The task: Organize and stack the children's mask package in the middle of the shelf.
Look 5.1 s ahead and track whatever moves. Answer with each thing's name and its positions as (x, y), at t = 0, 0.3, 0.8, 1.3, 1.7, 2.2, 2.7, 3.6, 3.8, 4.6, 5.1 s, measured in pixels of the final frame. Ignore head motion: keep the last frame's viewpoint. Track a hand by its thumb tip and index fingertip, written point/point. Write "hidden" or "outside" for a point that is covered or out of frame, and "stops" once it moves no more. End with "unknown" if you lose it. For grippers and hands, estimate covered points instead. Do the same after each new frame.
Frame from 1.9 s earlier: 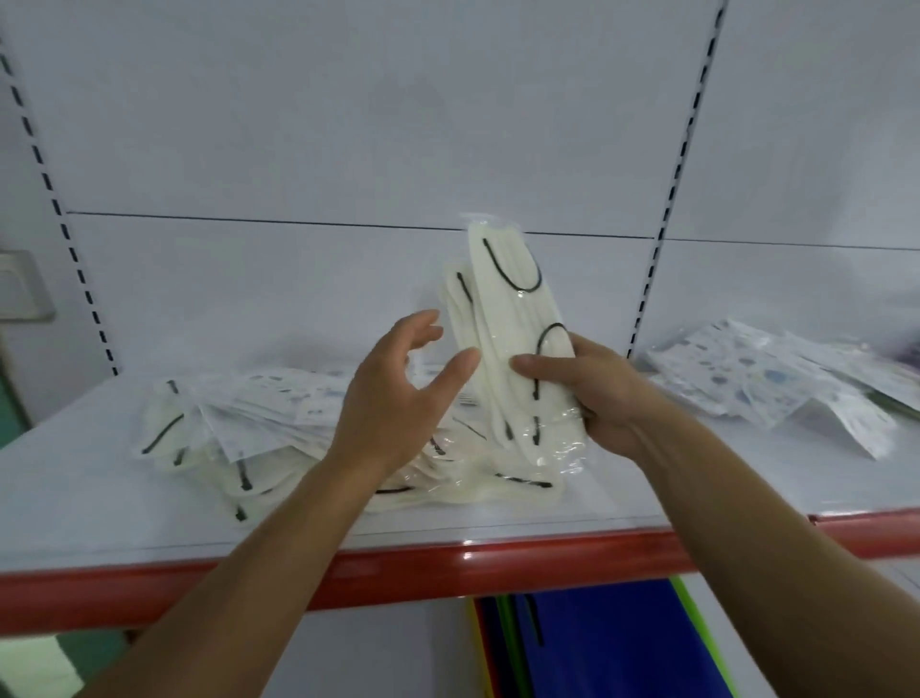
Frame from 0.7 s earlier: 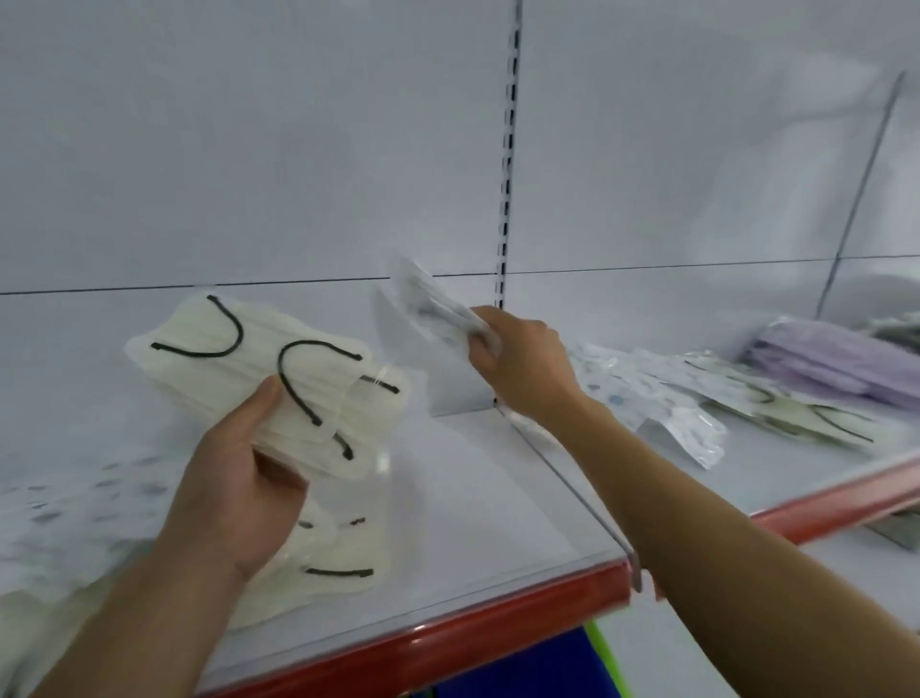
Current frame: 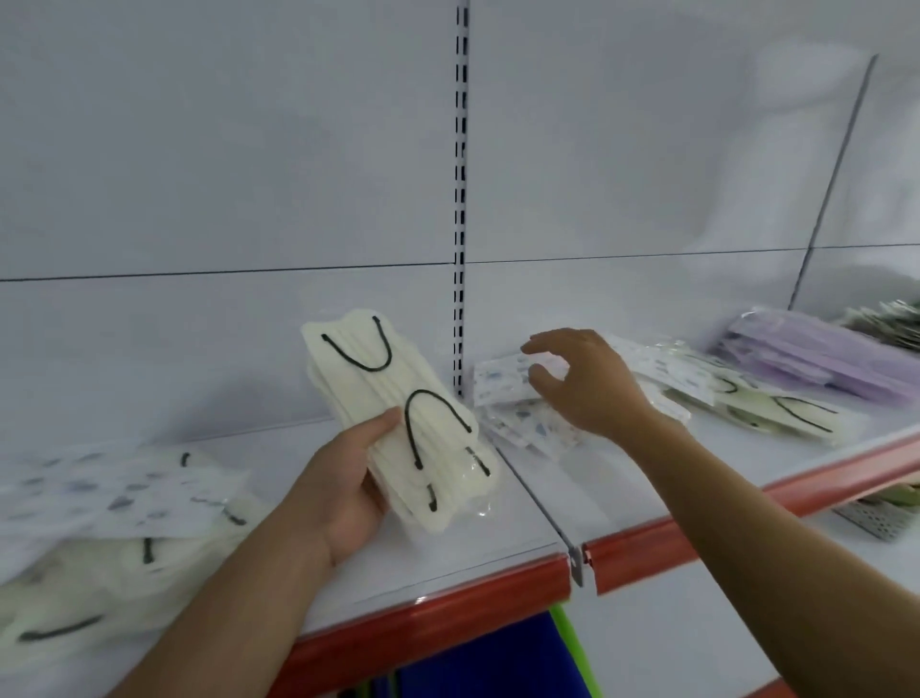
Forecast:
bunch of cream masks with black loops: (402, 414) (430, 422) (717, 350) (786, 365) (789, 364) (815, 360) hidden hidden hidden hidden hidden
left hand: (405, 417)/(419, 406) (433, 411)/(441, 401) (659, 348)/(639, 349) (697, 403)/(672, 389) (702, 398)/(674, 381) (693, 387)/(680, 380) (376, 539)/(366, 528) outside outside outside outside
right hand: (531, 364)/(522, 343) (476, 419)/(477, 404) (708, 361)/(699, 348) (769, 371)/(768, 346) (764, 369)/(755, 362) (661, 333)/(644, 324) (346, 439)/(323, 429) (128, 497)/(171, 468) (142, 466)/(171, 447) (7, 507)/(44, 480) (11, 489)/(48, 464)

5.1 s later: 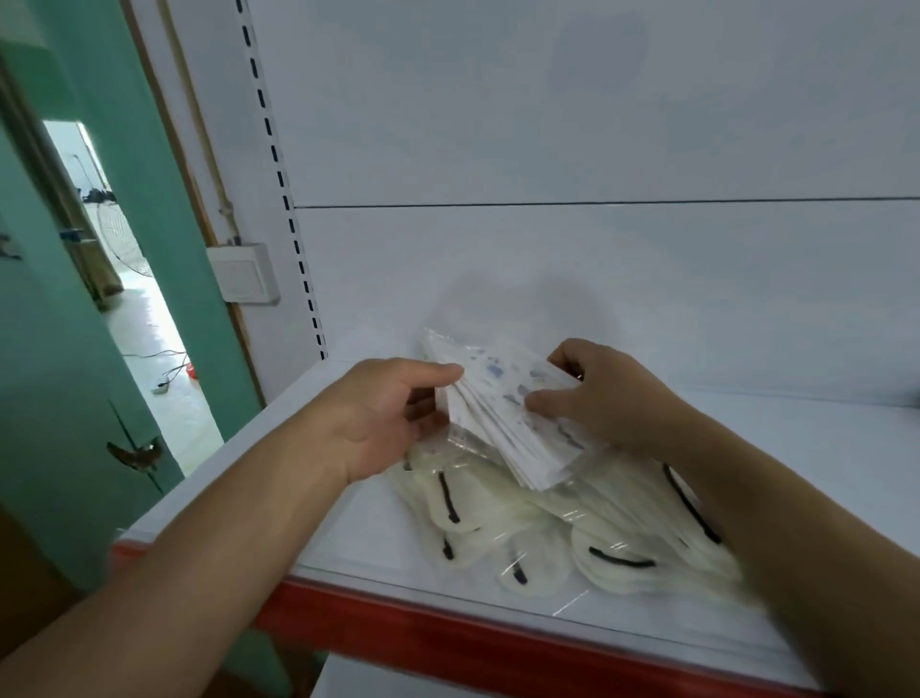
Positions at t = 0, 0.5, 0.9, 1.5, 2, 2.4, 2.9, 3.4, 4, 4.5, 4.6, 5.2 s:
bunch of patterned children's mask packets: (510, 410) (509, 329) (563, 309) (593, 276) (570, 275) (626, 236) (600, 248) (590, 258) outside outside outside outside
left hand: (461, 379)/(470, 380) (502, 331)/(504, 313) (481, 269)/(511, 288) (462, 392)/(431, 345) (499, 294)/(501, 296) (480, 404)/(505, 359) (455, 302)/(482, 295) (488, 240)/(508, 237) outside outside outside outside
right hand: (521, 396)/(540, 380) (543, 316)/(582, 282) (589, 321)/(579, 302) (617, 292)/(592, 281) (601, 292)/(567, 282) (656, 258)/(638, 249) (626, 272)/(590, 261) (629, 272)/(605, 260) outside outside outside outside

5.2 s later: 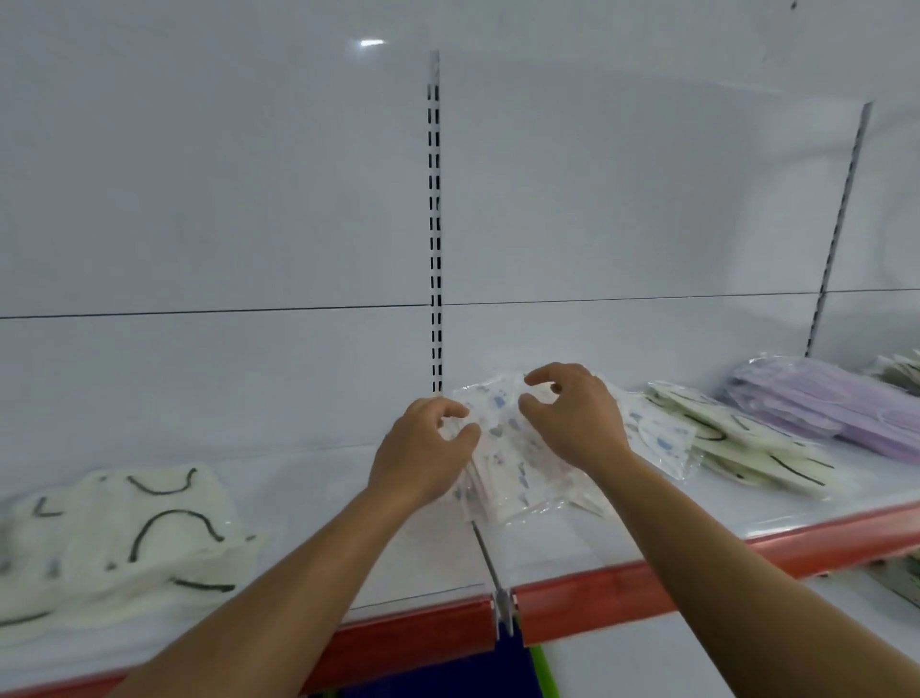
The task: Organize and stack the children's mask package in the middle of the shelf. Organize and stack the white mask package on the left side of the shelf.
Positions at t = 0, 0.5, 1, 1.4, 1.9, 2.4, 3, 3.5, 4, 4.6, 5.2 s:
stack of white masks with black loops: (165, 521) (165, 521) (94, 526) (125, 459) (94, 455) (123, 440) (60, 487) (4, 522) (4, 522) (106, 521) (84, 513)
left hand: (475, 422)/(470, 414) (228, 473)/(234, 481) outside outside outside outside outside outside outside (10, 559)/(83, 479) outside/(52, 460)
right hand: (524, 391)/(524, 374) (285, 432)/(286, 419) (9, 606)/(105, 495) (138, 435)/(165, 436) (130, 460)/(134, 457) (162, 422)/(157, 435) (66, 395)/(84, 456) (30, 523)/(90, 479) (50, 471)/(78, 460) (94, 503)/(207, 477) (54, 530)/(147, 521)

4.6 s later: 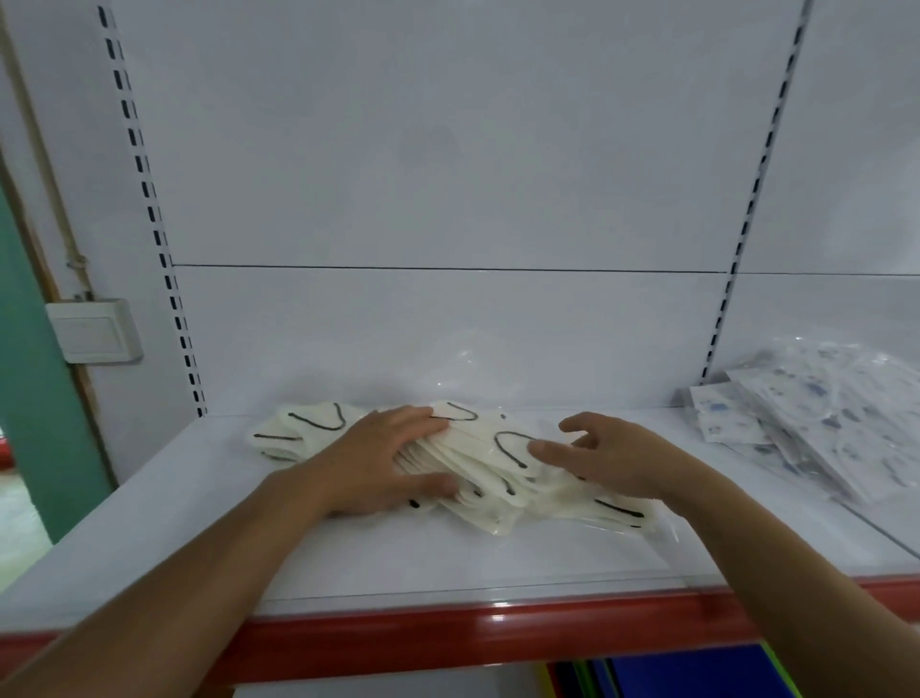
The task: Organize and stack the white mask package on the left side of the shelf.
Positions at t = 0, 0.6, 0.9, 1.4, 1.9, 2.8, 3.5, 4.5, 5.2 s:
stack of white masks with black loops: (482, 458) (464, 449) (460, 438) (528, 356) (582, 358) (580, 347) (544, 356) (557, 379) (550, 394)
left hand: (457, 484)/(451, 419) (429, 480)/(412, 399) (430, 483)/(418, 394) (451, 376)/(401, 328) (574, 379)/(570, 365) (552, 334)/(491, 308) (515, 352)/(504, 330) (509, 398)/(502, 375) (512, 405)/(495, 376)
right hand: (526, 443)/(554, 427) (471, 462)/(519, 462) (476, 465)/(488, 440) (556, 394)/(559, 363) (591, 402)/(585, 374) (601, 404)/(610, 368) (600, 397)/(603, 361) (618, 376)/(638, 346) (596, 417)/(610, 362)

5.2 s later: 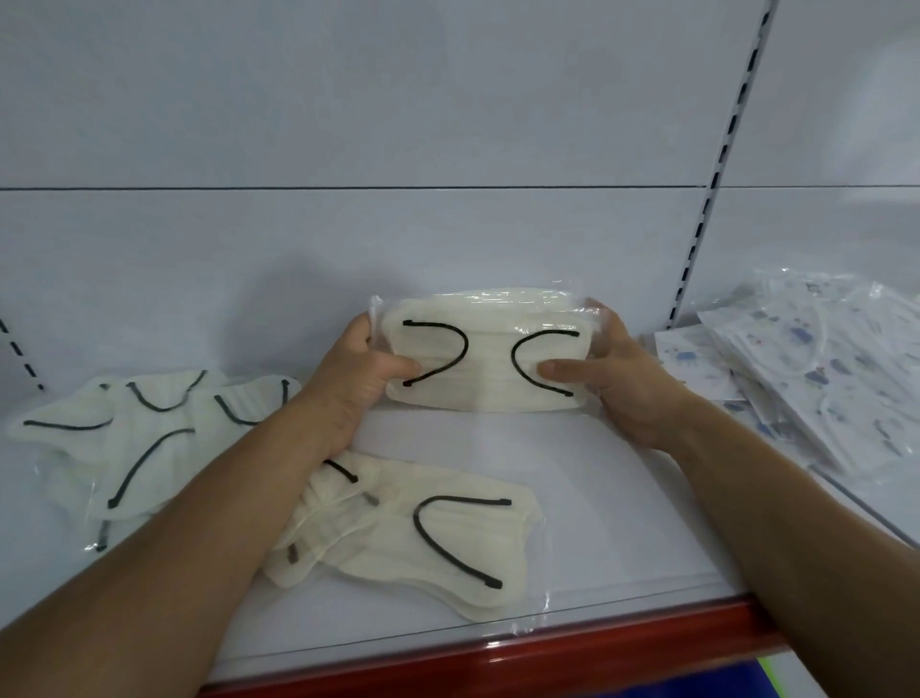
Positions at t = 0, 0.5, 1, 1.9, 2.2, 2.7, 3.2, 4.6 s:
stack of white masks with black loops: (486, 350) (480, 352) (498, 374) (436, 416) stops
white mask packet with black loops: (428, 533) (428, 533) (428, 533) (428, 533) (454, 519) (500, 325) (539, 365) (539, 365)
bunch of white masks with black loops: (273, 425) (273, 425) (273, 425) (273, 425) (242, 500) (241, 506) (50, 411) (51, 415)
left hand: (428, 369)/(414, 330) (407, 354)/(409, 334) (472, 413)/(436, 355) (433, 366)/(432, 367) (300, 470)/(307, 445) (221, 392)/(232, 385) (31, 393)/(33, 371) (45, 403)/(37, 374)
right hand: (537, 378)/(559, 306) (557, 352)/(562, 330) (571, 338)/(582, 326) (519, 337)/(512, 327) (401, 555)/(445, 468) (450, 379)/(463, 359) (218, 525)/(317, 450) (317, 362)/(301, 377)

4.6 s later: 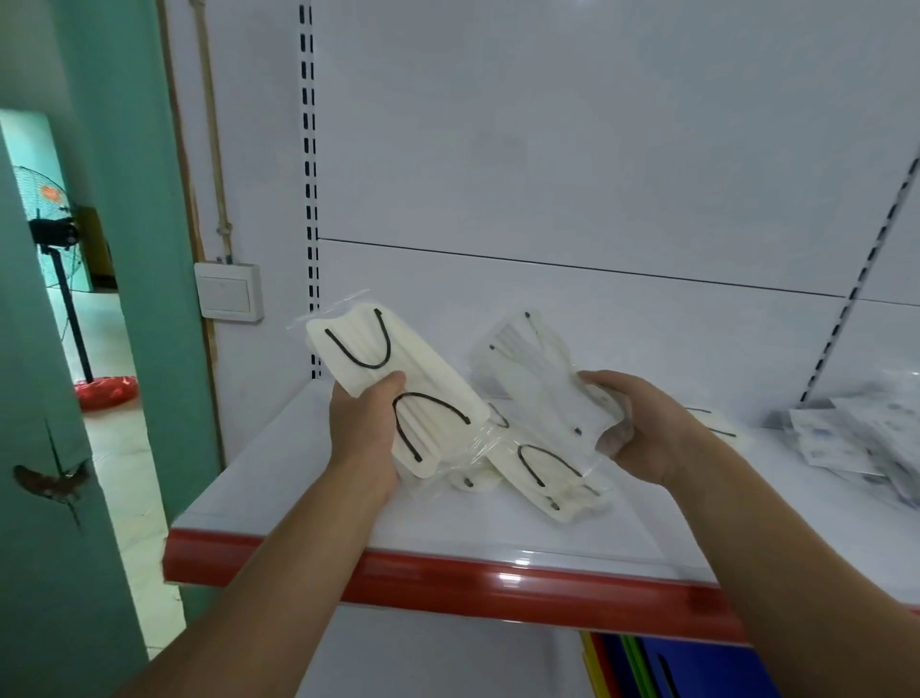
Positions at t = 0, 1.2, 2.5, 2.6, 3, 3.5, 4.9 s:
bunch of white masks with black loops: (395, 386) (392, 368) outside outside outside outside (829, 495)
grey-beige mask packet with black loops: (546, 381) (539, 438) outside outside outside outside hidden
left hand: (400, 377)/(388, 359) (395, 366)/(380, 343) outside outside outside outside (806, 473)/(769, 443)
right hand: (575, 379)/(563, 387) (565, 432)/(567, 431) outside outside outside outside (881, 482)/(871, 473)

